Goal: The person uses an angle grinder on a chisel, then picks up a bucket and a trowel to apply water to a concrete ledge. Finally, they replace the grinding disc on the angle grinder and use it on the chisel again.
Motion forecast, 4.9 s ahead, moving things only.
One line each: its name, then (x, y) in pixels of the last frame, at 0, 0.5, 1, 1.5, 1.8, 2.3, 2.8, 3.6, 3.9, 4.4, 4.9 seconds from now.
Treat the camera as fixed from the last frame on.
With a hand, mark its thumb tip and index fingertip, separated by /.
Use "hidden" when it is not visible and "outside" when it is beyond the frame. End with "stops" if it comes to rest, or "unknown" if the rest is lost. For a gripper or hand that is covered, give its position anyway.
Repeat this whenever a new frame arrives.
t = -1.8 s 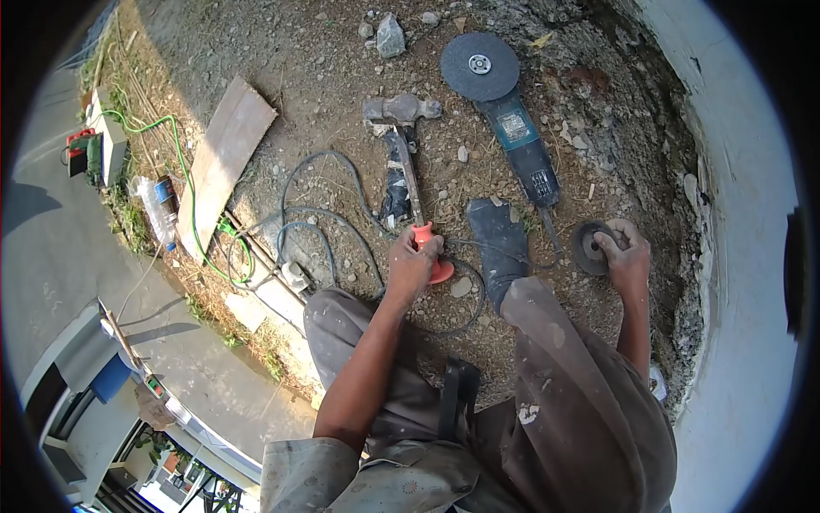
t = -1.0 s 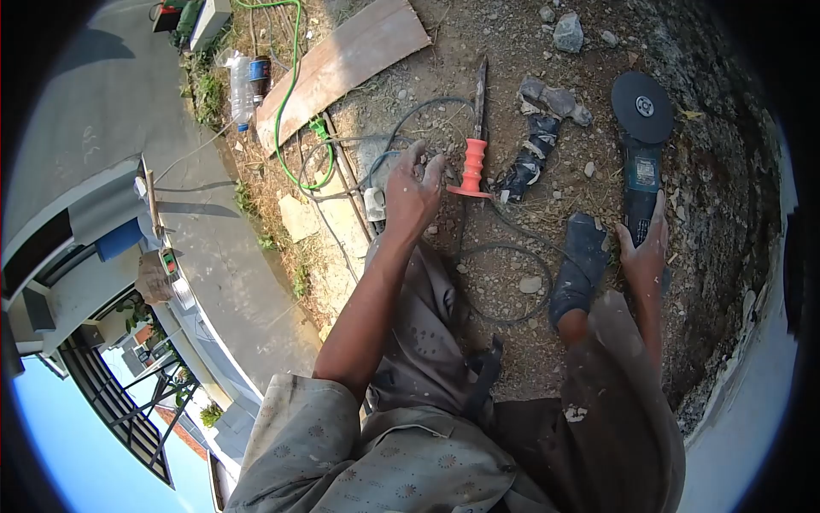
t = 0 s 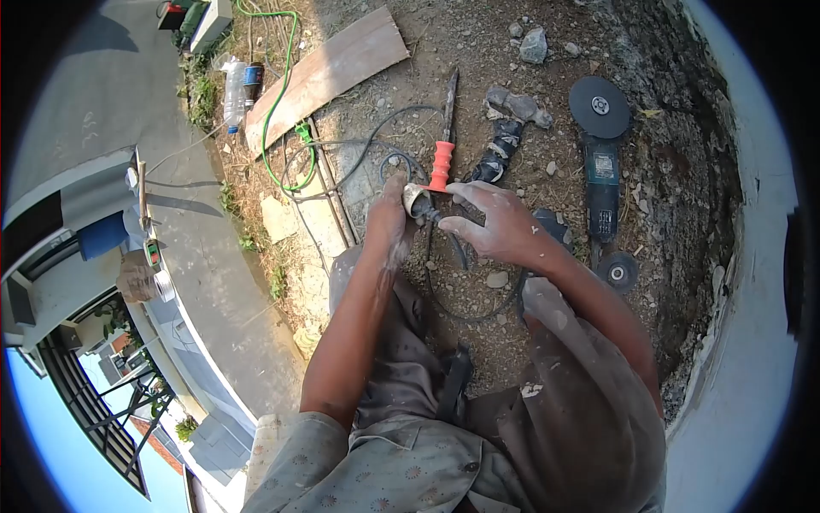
teal angle grinder: (602, 167) (602, 167) (601, 172) (595, 205) stops
large flat dark cutting disc: (600, 106) (600, 106) (602, 110) (598, 145) (597, 146) (607, 140) (615, 145) (596, 136) (611, 141) stops
metal lock nut: (600, 105) (600, 105) (602, 108) (599, 144) (598, 145) (611, 143) stops
white extension socket: (415, 199) (405, 181) (373, 187) (346, 192) (331, 195) stops
dark power plug with cord: (424, 210) (459, 224) (528, 190) (531, 183) stops
left hand: (397, 172)/(410, 182) (386, 155)/(402, 158) (504, 172)/(499, 162) (560, 168)/(545, 138) (583, 192)/(568, 168) (594, 186)/(580, 156) (614, 191)/(594, 146) (602, 186)/(594, 154) (607, 188)/(589, 150) stops
right hand: (450, 216)/(456, 194) (466, 232)/(477, 234) (582, 208)/(623, 182) (589, 230)/(623, 207) (608, 165)/(641, 138) (588, 153)/(630, 120) (596, 161)/(636, 118) (581, 147)/(597, 106) (607, 148)/(630, 118) (615, 151)/(617, 138) (611, 147)/(624, 138)

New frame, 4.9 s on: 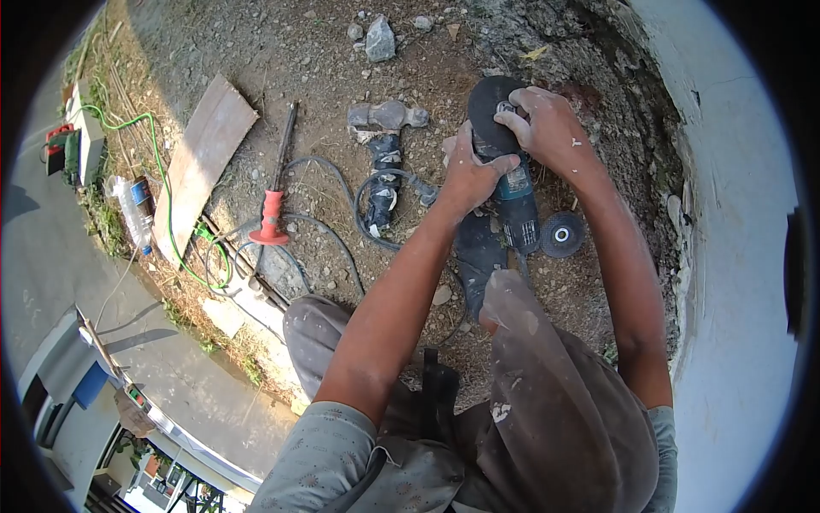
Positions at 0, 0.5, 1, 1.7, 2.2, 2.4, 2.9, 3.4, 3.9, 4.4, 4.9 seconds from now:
large flat dark cutting disc: (497, 112) (485, 104) (480, 106) (490, 111) (495, 109) (496, 110) (483, 106) (493, 108) (498, 107) (494, 108) (447, 149)
metal lock nut: (506, 110) hidden hidden (500, 112) (501, 107) (501, 109) (505, 115) (504, 110) (531, 111) (529, 118) hidden
left hand: (516, 166)/(476, 120) (507, 158)/(480, 124) (513, 161)/(488, 121) (505, 163)/(482, 131) (514, 165)/(481, 123) (515, 163)/(485, 123) (515, 161)/(490, 134) (469, 134)/(462, 126) (478, 113)/(479, 116) (474, 127)/(474, 120) (425, 168)/(428, 164)
right hand: (500, 118)/(513, 99) (464, 120)/(487, 68) (465, 127)/(467, 74) (483, 137)/(477, 75) (516, 121)/(507, 105) (516, 114)/(511, 97) (508, 123)/(502, 113) (499, 113)/(506, 100) (523, 111)/(519, 90) (556, 181)/(568, 156) (574, 183)/(574, 174)

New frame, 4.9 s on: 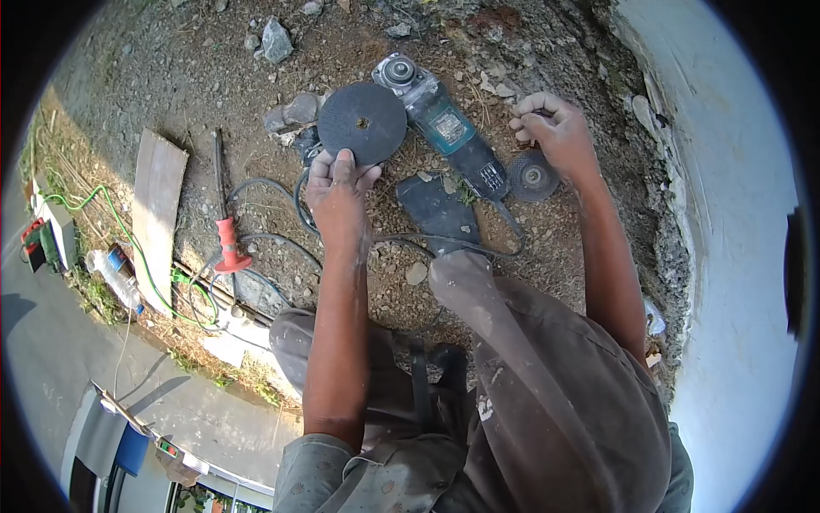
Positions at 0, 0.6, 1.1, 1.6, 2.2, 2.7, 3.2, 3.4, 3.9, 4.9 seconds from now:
large flat dark cutting disc: (363, 123) (334, 65) (328, 32) stops
small textured grinding disc: (533, 177) (534, 100) (399, 70) stops
left hand: (345, 150)/(348, 144) (317, 96)/(317, 89) (380, 69)/(382, 78) (383, 66)/(382, 73) stops
right hand: (519, 114)/(516, 105) (549, 106)/(554, 124) (426, 62)/(433, 72) (417, 60)/(413, 51) (411, 68)/(407, 54) (407, 69)/(403, 53) (415, 75)/(407, 57) stops

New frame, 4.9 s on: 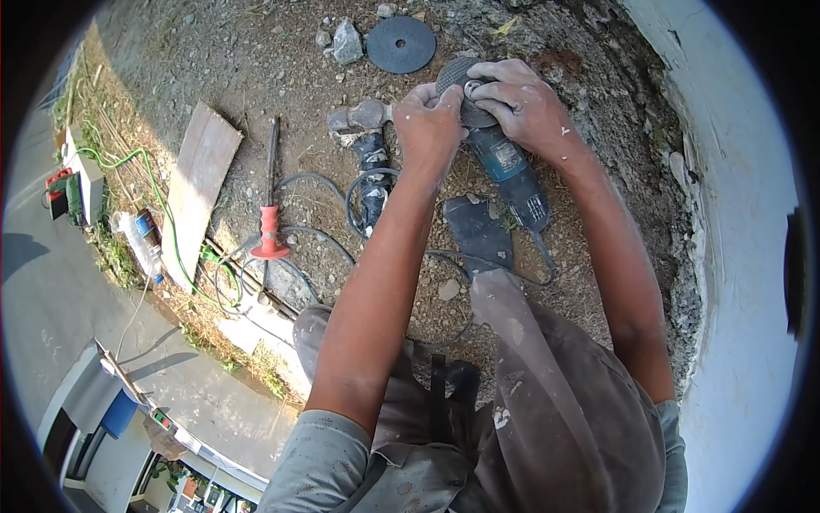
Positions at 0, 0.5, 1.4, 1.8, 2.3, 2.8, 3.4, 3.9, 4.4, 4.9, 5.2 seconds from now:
teal angle grinder: (504, 156) (504, 156) (504, 156) (504, 156) (504, 156) (504, 156) (502, 157) (502, 157) (497, 166) (491, 170) (492, 171)
small textured grinding disc: (466, 91) (466, 90) (468, 91) (467, 90) (473, 91) (474, 91) (474, 95) (474, 95) (464, 114) stops
metal lock nut: (473, 88) (474, 88) (473, 89) (474, 88) (477, 90) (474, 91) (474, 92) (474, 91) (465, 112) stops
left hand: (458, 89)/(457, 95) (459, 88)/(459, 93) (459, 88)/(458, 94) (460, 87)/(458, 94) (460, 87)/(458, 92) (454, 92)/(451, 90) (482, 131)/(462, 109) (478, 133)/(466, 110) (471, 149)/(458, 125) (439, 104)/(448, 107) (440, 105)/(448, 110)
right hand: (484, 100)/(479, 89) (487, 101)/(484, 88) (486, 100)/(480, 89) (485, 100)/(482, 89) (507, 106)/(488, 68) (482, 95)/(458, 56) (481, 95)/(439, 67) (444, 66)/(439, 38) (443, 83)/(445, 84) (448, 77)/(449, 77) (456, 75)/(455, 74)

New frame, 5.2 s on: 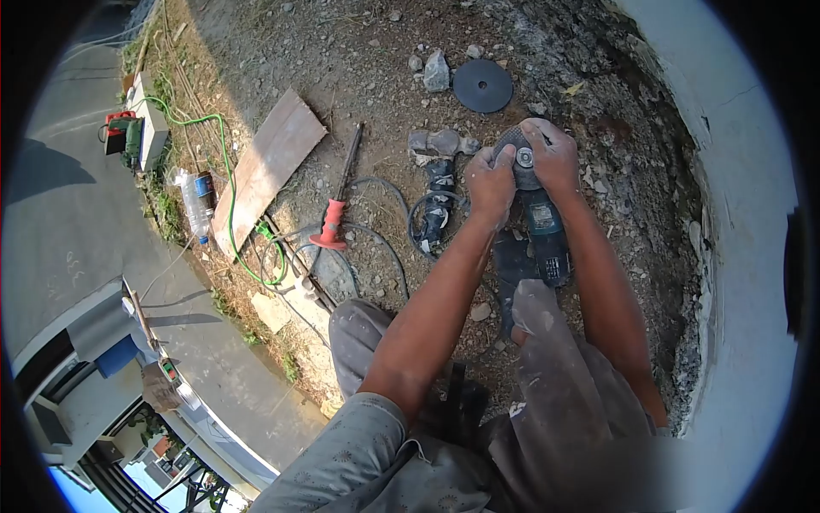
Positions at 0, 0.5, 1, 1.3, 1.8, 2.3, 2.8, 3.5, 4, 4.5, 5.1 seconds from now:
teal angle grinder: (541, 214) (540, 234) (591, 160) (570, 189) (577, 207) (565, 210) stops
small textured grinding disc: (524, 158) (525, 183) (542, 81) (550, 118) (572, 151) (561, 154) stops
metal lock nut: (525, 156) (527, 184) (536, 83) (550, 116) (573, 151) (562, 153) stops
white extension socket: (305, 287) (305, 287) (305, 287) (305, 287) (274, 296) (298, 324) (298, 350) (303, 361) (334, 308) (352, 293) (370, 288)
dark power plug with cord: hidden hidden (474, 213) (474, 213) (474, 213) (474, 213) (474, 213) (470, 207) (321, 337) (346, 306) (367, 298)
left hand: (509, 149)/(514, 154) (503, 177)/(513, 179) (553, 255)/(551, 233) (358, 262)/(358, 256) (282, 289)/(280, 291) (298, 313)/(302, 315) (272, 348)/(280, 341) (279, 364)/(286, 353) (306, 307)/(320, 300) (325, 291)/(343, 285) (346, 283)/(362, 281)
right hand: (526, 126)/(525, 125) (555, 240)/(550, 208) (558, 172)/(571, 158) (576, 181)/(542, 180) (576, 235)/(592, 221) (551, 233)/(557, 211) (425, 317)/(417, 315) (470, 210)/(467, 191) (344, 341)/(328, 339) (368, 317)/(358, 313) (383, 310)/(381, 306)

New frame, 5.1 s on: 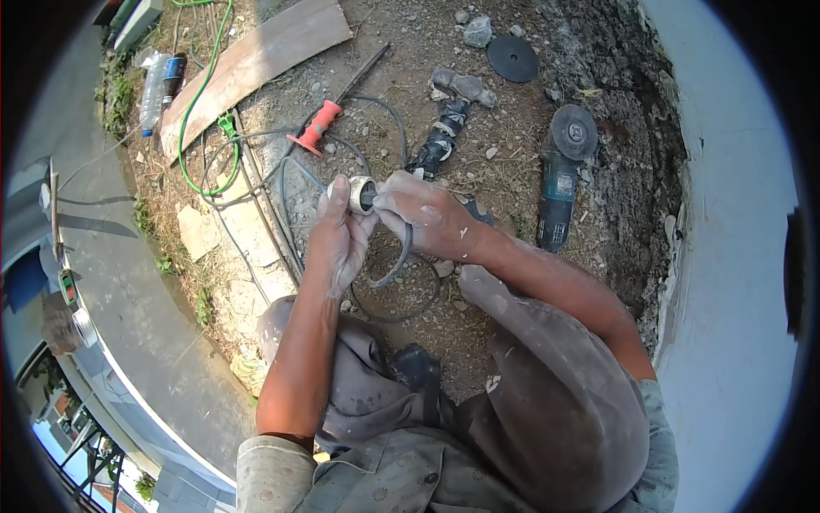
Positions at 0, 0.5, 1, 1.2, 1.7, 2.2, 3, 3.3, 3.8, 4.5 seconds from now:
chisel with red handle: (337, 104) (337, 104) (339, 99) (354, 89) (427, 114) (427, 116) (427, 116) (427, 116) (425, 118) (415, 122)
teal angle grinder: (560, 182) (560, 182) (560, 182) (560, 179) (560, 163) (587, 123) (563, 124) (563, 126) (558, 140) (535, 144)
small textured grinding disc: (574, 132) (574, 132) (570, 133) (566, 129) (565, 111) (573, 58) (548, 69) (539, 71) (533, 89) (505, 99)
metal lock nut: (575, 131) (575, 131) (570, 133) (566, 129) (565, 110) hidden hidden hidden hidden hidden
white extension socket: (360, 195) (270, 209) hidden hidden hidden hidden hidden hidden hidden hidden
left hand: (338, 180)/(356, 183) (272, 204)/(264, 197) (335, 121)/(315, 108) (358, 116)/(347, 119) (422, 115)/(409, 92) (575, 214)/(566, 188) (540, 206)/(533, 203) (513, 165)/(501, 134) (438, 126)/(419, 126) (428, 129)/(402, 124)
right hand: (385, 215)/(387, 208) (489, 196)/(500, 156) (543, 188)/(570, 174) (545, 188)/(568, 174) (567, 167)/(549, 170) (585, 119)/(569, 117) (543, 121)/(556, 120) (544, 129)/(572, 123) (545, 150)/(576, 135) (531, 161)/(555, 135)

